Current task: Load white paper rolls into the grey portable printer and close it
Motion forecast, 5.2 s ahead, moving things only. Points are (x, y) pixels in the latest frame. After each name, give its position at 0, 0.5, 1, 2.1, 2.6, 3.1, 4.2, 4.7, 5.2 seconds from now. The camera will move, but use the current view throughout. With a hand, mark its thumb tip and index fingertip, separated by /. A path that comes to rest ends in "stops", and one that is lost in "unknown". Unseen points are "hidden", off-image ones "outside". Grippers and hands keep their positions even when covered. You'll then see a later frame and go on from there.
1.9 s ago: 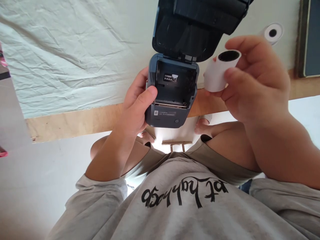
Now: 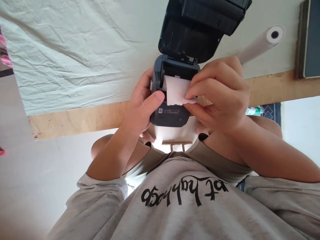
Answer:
grey portable printer: (174, 90) (174, 89) (177, 89) (179, 90) (179, 89) (177, 85) (179, 85) (177, 85) (175, 85)
thin paper roll with wide black core: (178, 90) (176, 95) (178, 112) (174, 114) (174, 113) (175, 107) (179, 91) (188, 101) (244, 48)
dark smartphone: (309, 40) (309, 40) (309, 40) hidden hidden outside stops
left hand: (157, 89)/(171, 75) (172, 106)/(167, 74) (170, 111)/(168, 78) (167, 95)/(173, 75) (166, 93)/(172, 74) unknown
right hand: (187, 96)/(189, 101) (181, 131)/(187, 113) (249, 66)/(244, 26) unknown

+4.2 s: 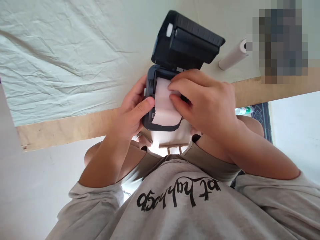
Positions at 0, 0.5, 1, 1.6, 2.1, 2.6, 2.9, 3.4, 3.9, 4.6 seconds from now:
thin paper roll with wide black core: (166, 99) (172, 109) (219, 60) (199, 60) stops
white paper roll with narrow core: (234, 55) (234, 55) (234, 55) (234, 55) (238, 51) (240, 45) (168, 80) (161, 99) (165, 101) (164, 119)
right hand: (176, 93)/(171, 91) (179, 114)/(176, 90) (200, 68)/(207, 66) (209, 74)/(236, 20) (222, 68)/(238, 35) unknown

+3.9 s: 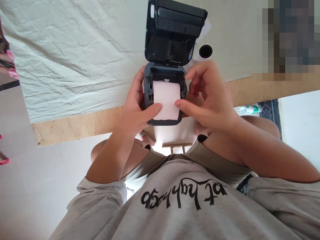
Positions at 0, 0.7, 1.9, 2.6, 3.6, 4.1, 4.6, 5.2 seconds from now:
grey portable printer: (166, 92) (166, 93) (163, 94) (161, 90) (163, 92) (165, 99) (161, 91) (164, 91)
white paper roll with narrow core: (166, 98) (166, 115) (162, 118) (162, 113) (165, 96) (170, 102) (267, 40) (238, 48)
left hand: (163, 104)/(153, 68) (161, 120)/(151, 70) (152, 103)/(156, 78) (117, 81)/(155, 78) (137, 90)/(158, 81) (148, 100)/(164, 88) (135, 79)/(155, 77) (141, 81)/(158, 77)
right hand: (174, 105)/(186, 83) (184, 95)/(182, 67) (167, 106)/(168, 69) (172, 103)/(177, 58) (193, 85)/(188, 87) (173, 105)/(168, 93) (266, 36)/(262, 36) (223, 67)/(247, 24)

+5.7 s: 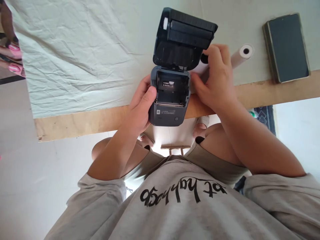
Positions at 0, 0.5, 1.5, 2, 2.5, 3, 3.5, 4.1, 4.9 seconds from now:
thin paper roll with wide black core: (201, 65) (207, 84) (210, 85) (213, 79) (198, 80) (179, 82) (168, 90) (171, 100) (169, 116)
left hand: (150, 83)/(163, 79) (147, 86)/(161, 79) (150, 81)/(165, 81) (152, 80)/(166, 80) (152, 80)/(168, 80) (151, 86)/(164, 79) (152, 90)/(162, 79) (167, 111)/(161, 77) (163, 101)/(159, 80)
right hand: (194, 76)/(193, 54) (197, 89)/(203, 77) (213, 79)/(207, 69) (218, 73)/(211, 65) unknown

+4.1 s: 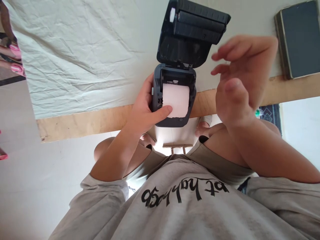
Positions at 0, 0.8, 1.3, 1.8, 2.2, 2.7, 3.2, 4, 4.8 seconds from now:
thin paper roll with wide black core: (175, 99) (173, 116) (175, 113) (171, 110) (175, 111) (178, 94) (180, 105) (222, 70) (205, 68)
left hand: (171, 111)/(164, 74) (167, 100)/(162, 78) (136, 78)/(164, 85) (136, 79)/(164, 90) (143, 79)/(168, 79) (162, 89)/(172, 82) (166, 96)/(174, 84) (157, 85)/(160, 73) (159, 85)/(161, 75)
right hand: (222, 93)/(219, 67) (178, 109)/(181, 68) (184, 102)/(184, 62) unknown

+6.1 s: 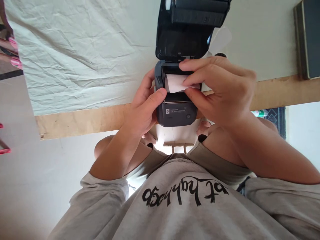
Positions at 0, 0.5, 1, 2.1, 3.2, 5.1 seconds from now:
grey portable printer: (177, 92) (176, 93) (182, 90) (180, 96) (180, 94) (181, 100)
white paper roll with narrow core: (179, 83) (179, 99) (183, 108) (178, 122) (181, 119) (184, 109)
left hand: (165, 84)/(166, 72) (176, 106)/(168, 71) (175, 114)/(169, 74) (174, 108)/(174, 80) (151, 79)/(169, 79) (169, 93)/(181, 70)
right hand: (190, 85)/(183, 91) (183, 119)/(185, 114) (242, 82)/(261, 24) (181, 111)/(186, 94) (191, 106)/(182, 86) (187, 103)/(189, 90)

